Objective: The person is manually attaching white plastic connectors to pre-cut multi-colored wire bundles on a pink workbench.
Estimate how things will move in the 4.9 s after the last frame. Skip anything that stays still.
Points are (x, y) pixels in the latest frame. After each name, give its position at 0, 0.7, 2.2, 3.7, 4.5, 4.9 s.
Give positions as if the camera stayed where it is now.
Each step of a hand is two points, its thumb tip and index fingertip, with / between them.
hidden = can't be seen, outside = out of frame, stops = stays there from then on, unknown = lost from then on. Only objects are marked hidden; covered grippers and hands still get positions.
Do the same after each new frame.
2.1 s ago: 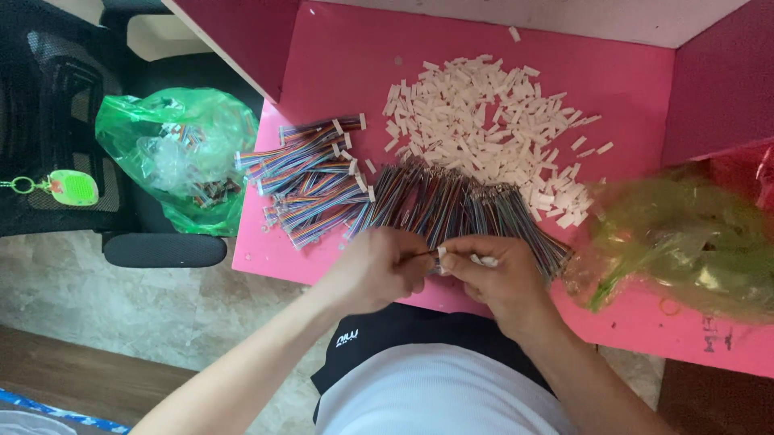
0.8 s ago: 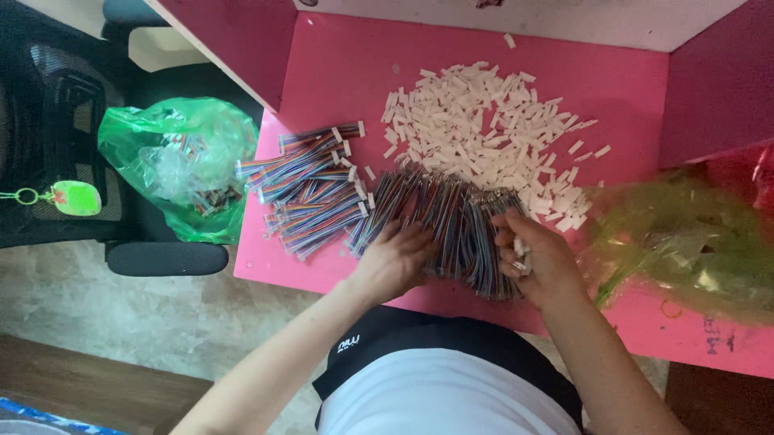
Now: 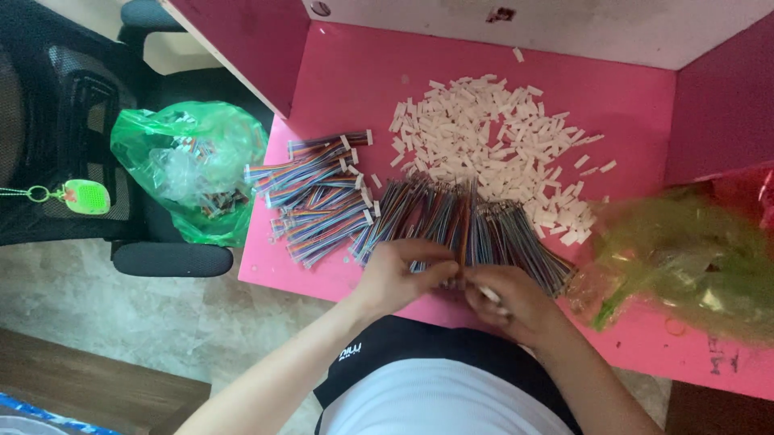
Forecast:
multi-colored wire bundle: (466, 232) (426, 256) (418, 302) (406, 305) (394, 297) (396, 295)
left hand: (453, 280)/(455, 267) (421, 205)/(439, 205) (452, 267)/(458, 275) (437, 283)/(449, 289) (438, 283)/(438, 294) (439, 282)/(437, 293)
right hand: (473, 268)/(467, 284) (432, 321)/(447, 342) (463, 234)/(455, 259) (464, 265)/(443, 249) (475, 274)/(458, 268) (478, 272)/(459, 265)

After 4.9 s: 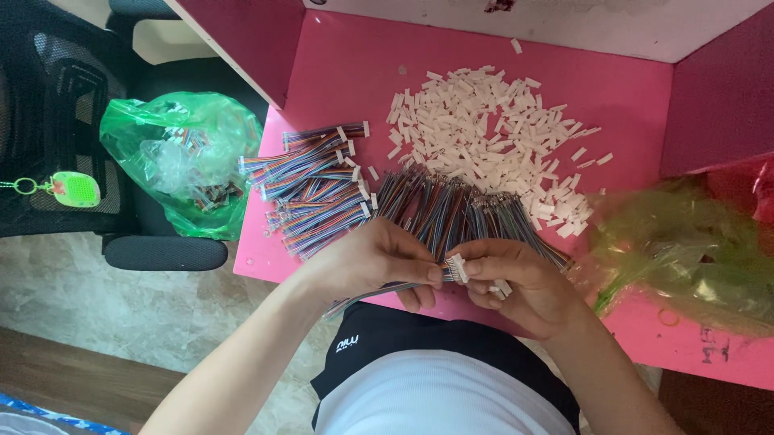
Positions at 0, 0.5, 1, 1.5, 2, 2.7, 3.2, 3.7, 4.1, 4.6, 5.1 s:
multi-colored wire bundle: (393, 288) (391, 287) (387, 290) (391, 282) (391, 274) (399, 258) (328, 239) stops
multi-colored wire bundle: hidden hidden hidden hidden hidden hidden hidden (466, 245) (458, 229) (430, 287) (424, 289)
handful of white plastic connectors: (499, 288) (498, 288) (499, 279) (485, 259) (478, 259) (473, 251) (527, 257) (511, 321) (509, 311) (506, 296) (503, 278)
left hand: (437, 275)/(434, 285) (438, 273)/(436, 288) (440, 276)/(434, 288) (432, 269)/(432, 283) (432, 265)/(423, 284) (425, 260)/(409, 264) (433, 280)/(434, 249) (455, 290)/(450, 280) (460, 245)/(472, 247) (466, 250)/(470, 258) (466, 258)/(468, 264)
right hand: (475, 265)/(456, 258) (473, 265)/(456, 261) (466, 267)/(453, 260) (455, 261)/(450, 254) (445, 265)/(440, 259) (453, 255)/(446, 249) (528, 216)/(510, 233) (477, 282)/(481, 301) (457, 296)/(451, 299) (486, 222)/(485, 253) (484, 227)/(482, 261)

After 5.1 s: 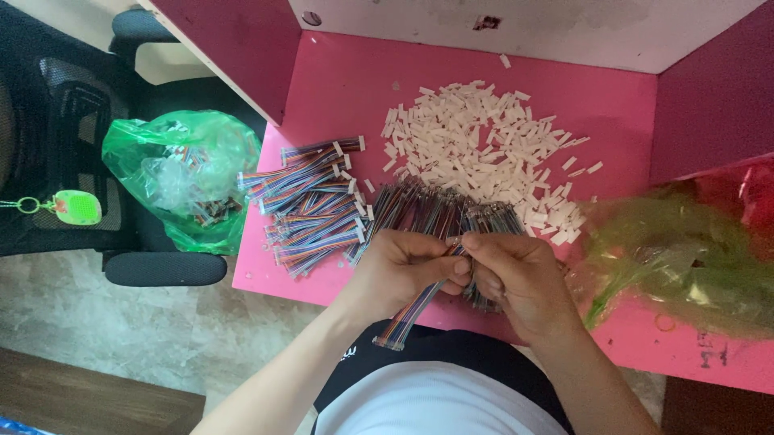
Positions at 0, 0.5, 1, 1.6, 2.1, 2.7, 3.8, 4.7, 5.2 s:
multi-colored wire bundle: (422, 297) (423, 308) (417, 304) (419, 302) (403, 295) (403, 306) (392, 292) stops
handful of white plastic connectors: (499, 285) (500, 292) hidden hidden (483, 275) (487, 296) (502, 301) (502, 299) (491, 270)
left hand: (462, 266)/(465, 272) (458, 264)/(466, 273) (453, 262)/(459, 271) (450, 258)/(462, 268) (433, 261)/(443, 269) (444, 284)/(453, 293) (440, 281)/(437, 294) (442, 283)/(440, 297) (441, 279)/(437, 288)
right hand: (480, 236)/(479, 269) (488, 232)/(500, 272) (483, 227)/(480, 276) (473, 238)/(449, 249) (482, 251)/(458, 245) (463, 278)/(450, 269) (469, 274)/(453, 266) (468, 278)/(450, 269) (456, 273)/(450, 266)

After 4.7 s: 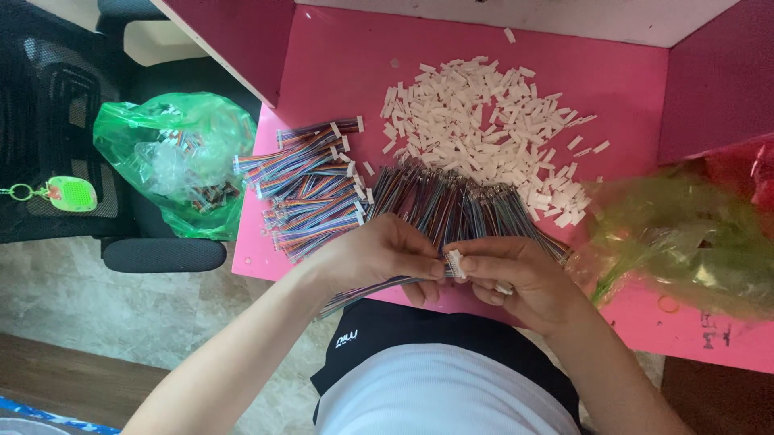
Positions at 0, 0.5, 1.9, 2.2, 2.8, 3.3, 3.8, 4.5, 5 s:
multi-colored wire bundle: (389, 283) (390, 276) (397, 260) (316, 217) (311, 223) stops
multi-colored wire bundle: hidden hidden hidden hidden (434, 227) (435, 211) (434, 207) (420, 288) (420, 297)
handful of white plastic connectors: (503, 288) (491, 258) (474, 264) (520, 257) (471, 290) hidden hidden hidden hidden
left hand: (441, 272)/(440, 286) (440, 267)/(436, 277) (412, 264)/(411, 255) (354, 214)/(344, 187) (432, 279)/(433, 263) (449, 262)/(461, 258) (449, 257)/(456, 262) (451, 235)/(459, 244) (459, 250)/(466, 258)
right hand: (469, 267)/(450, 258) (456, 262)/(450, 254) (449, 261)/(441, 255) (510, 221)/(497, 227) (444, 258)/(444, 278) (451, 272)/(444, 284) (453, 270)/(456, 289) (465, 278)/(447, 281) (468, 233)/(446, 233)

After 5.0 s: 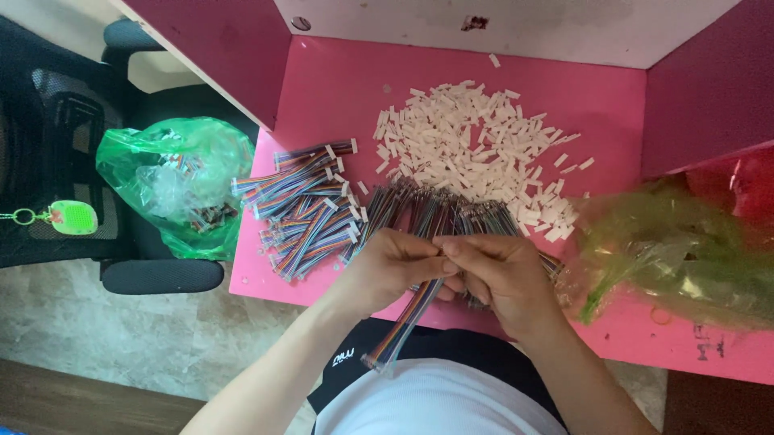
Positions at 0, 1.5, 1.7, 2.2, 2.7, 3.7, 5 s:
multi-colored wire bundle: (414, 309) (383, 321) (382, 317) (374, 310) (377, 307) (383, 299) (389, 287)
handful of white plastic connectors: hidden (480, 313) (476, 311) (483, 310) (486, 304) (486, 278) (474, 281)
left hand: (450, 262)/(458, 270) (433, 295)/(441, 307) (433, 298)/(442, 306) (428, 300)/(427, 311) (432, 300)/(429, 312) (439, 286)/(436, 298) (422, 283)/(419, 302)
right hand: (459, 246)/(438, 246) (457, 283)/(444, 287) (454, 284)/(442, 281) (460, 293)/(447, 285) (466, 289)/(446, 282) (450, 281)/(443, 277) (441, 282)/(434, 277)

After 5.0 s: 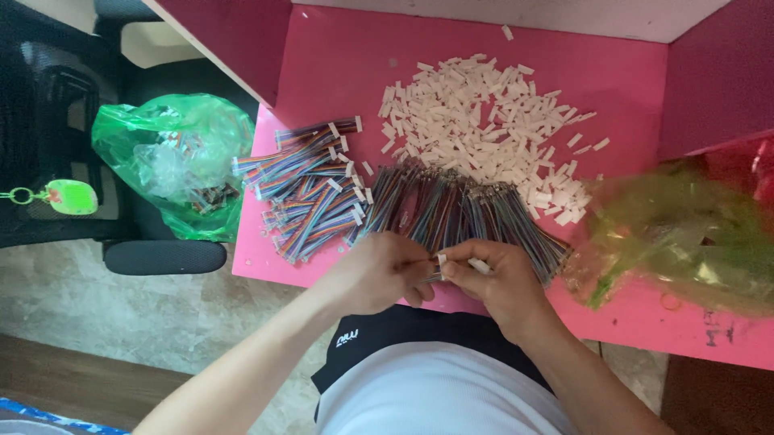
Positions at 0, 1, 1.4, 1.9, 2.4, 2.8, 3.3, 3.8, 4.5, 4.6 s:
multi-colored wire bundle: (393, 272) (323, 235) stops
multi-colored wire bundle: hidden (417, 232) (452, 222) (432, 223) (425, 251) (430, 296) (417, 281) (406, 305) (398, 311) (401, 311)
handful of white plastic connectors: (479, 266) (447, 301) hidden hidden hidden hidden hidden (478, 264) (481, 288) (484, 293)
left hand: (426, 268)/(422, 287) (401, 276)/(399, 265) (441, 270)/(447, 256) (446, 230)/(459, 236) (424, 200)/(440, 203) (465, 251)/(471, 257) (455, 239)/(466, 249) (447, 273)/(455, 282) (446, 288)/(452, 296) (450, 295)/(455, 303)
right hand: (446, 267)/(438, 261) (433, 269)/(417, 277) (468, 274)/(458, 284) (454, 285)/(458, 295) (452, 304)/(451, 312) (484, 226)/(487, 257) (500, 210)/(492, 256) (481, 249)/(464, 236) (469, 263)/(448, 254) (462, 270)/(445, 262)

